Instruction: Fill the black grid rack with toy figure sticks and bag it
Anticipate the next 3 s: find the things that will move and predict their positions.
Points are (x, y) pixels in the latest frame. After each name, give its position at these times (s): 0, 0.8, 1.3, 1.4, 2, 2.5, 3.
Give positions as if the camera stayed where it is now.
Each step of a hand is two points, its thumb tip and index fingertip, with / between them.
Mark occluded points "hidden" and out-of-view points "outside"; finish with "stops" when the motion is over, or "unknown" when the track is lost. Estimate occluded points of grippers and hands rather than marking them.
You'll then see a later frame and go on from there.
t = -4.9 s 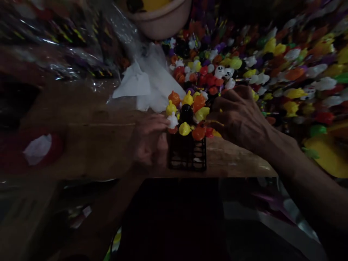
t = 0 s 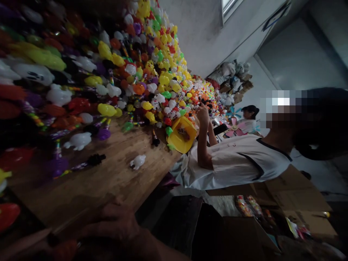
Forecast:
black grid rack: hidden hidden hidden hidden outside outside (26, 251)
black-headed toy stick: hidden hidden (93, 216) (98, 194) (54, 210) (94, 183) (101, 184)
right hand: outside/(71, 242) outside/(77, 240) (91, 232)/(87, 223) (90, 222)/(87, 210) (46, 249)/(49, 237) (100, 195)/(105, 193) (101, 201)/(93, 195)

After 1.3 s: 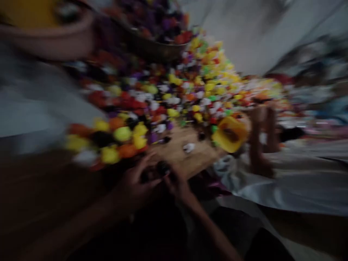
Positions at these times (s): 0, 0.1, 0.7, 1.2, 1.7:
black grid rack: hidden hidden (128, 177) (131, 180) (141, 171)
black-headed toy stick: (163, 170) (165, 158) (151, 155) (163, 153) (167, 154)
left hand: (168, 171)/(165, 150) (153, 180)/(150, 153) (113, 204)/(119, 193) (109, 209)/(119, 200) (122, 197)/(131, 188)
right hand: (162, 177)/(160, 173) (161, 171)/(160, 166) (148, 171)/(148, 169) (166, 161)/(167, 161) (166, 164)/(162, 159)

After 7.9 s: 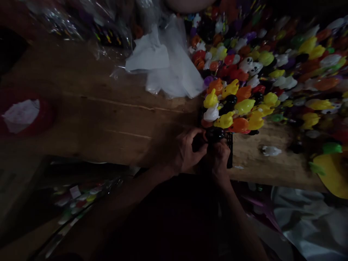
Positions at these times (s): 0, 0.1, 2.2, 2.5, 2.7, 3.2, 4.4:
black grid rack: (219, 149) (218, 149) hidden hidden hidden (208, 153) (204, 151)
black-headed toy stick: (215, 136) (210, 133) hidden hidden hidden (184, 139) (199, 135)
white skull toy stick: hidden hidden hidden hidden hidden (259, 139) (231, 143)
right hand: (203, 140)/(199, 143) (205, 141)/(200, 144) (254, 86)/(255, 85) (255, 85)/(255, 84) (271, 79)/(277, 66) (276, 154)/(273, 152) (223, 145)/(216, 147)

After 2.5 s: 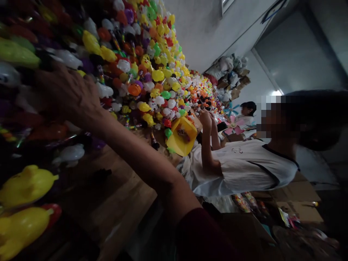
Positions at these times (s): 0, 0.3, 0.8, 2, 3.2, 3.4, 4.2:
white skull toy stick: hidden hidden (102, 175) (23, 260) (56, 253) (61, 251) hidden
right hand: (42, 92)/(43, 88) (50, 82)/(40, 58) (128, 181)/(129, 175) outside unknown

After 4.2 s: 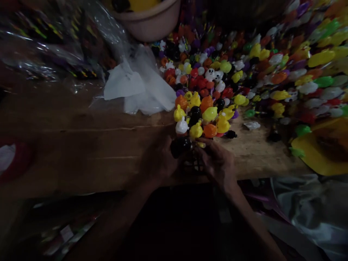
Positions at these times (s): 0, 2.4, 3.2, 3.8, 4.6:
white skull toy stick: (200, 145) (220, 148) (202, 142) (198, 140) (195, 143)
left hand: (188, 151)/(177, 142) (187, 139)/(200, 127) (190, 136)/(192, 132) (190, 132)/(194, 128) (204, 146)/(194, 121)
right hand: (195, 146)/(192, 141) (204, 151)/(203, 152) (191, 145)/(190, 147) (187, 146)/(187, 147) (195, 146)/(187, 146)

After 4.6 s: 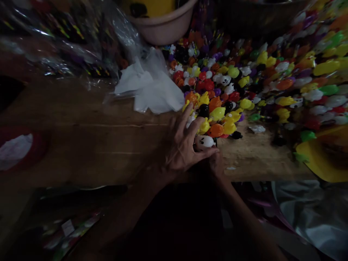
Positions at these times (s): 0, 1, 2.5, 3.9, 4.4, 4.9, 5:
yellow figure toy stick: hidden hidden (226, 150) (235, 151) (215, 147) (220, 141) (214, 136)
left hand: (214, 145)/(206, 120) (209, 145)/(222, 125) (209, 142)/(213, 133) (217, 145)/(219, 107) (198, 140)/(209, 124) stops
right hand: (203, 146)/(194, 146) (269, 135)/(261, 134) (234, 161)/(232, 157) (218, 153)/(216, 152) (230, 162)/(221, 157) (214, 144)/(211, 138) (212, 141)/(209, 139)

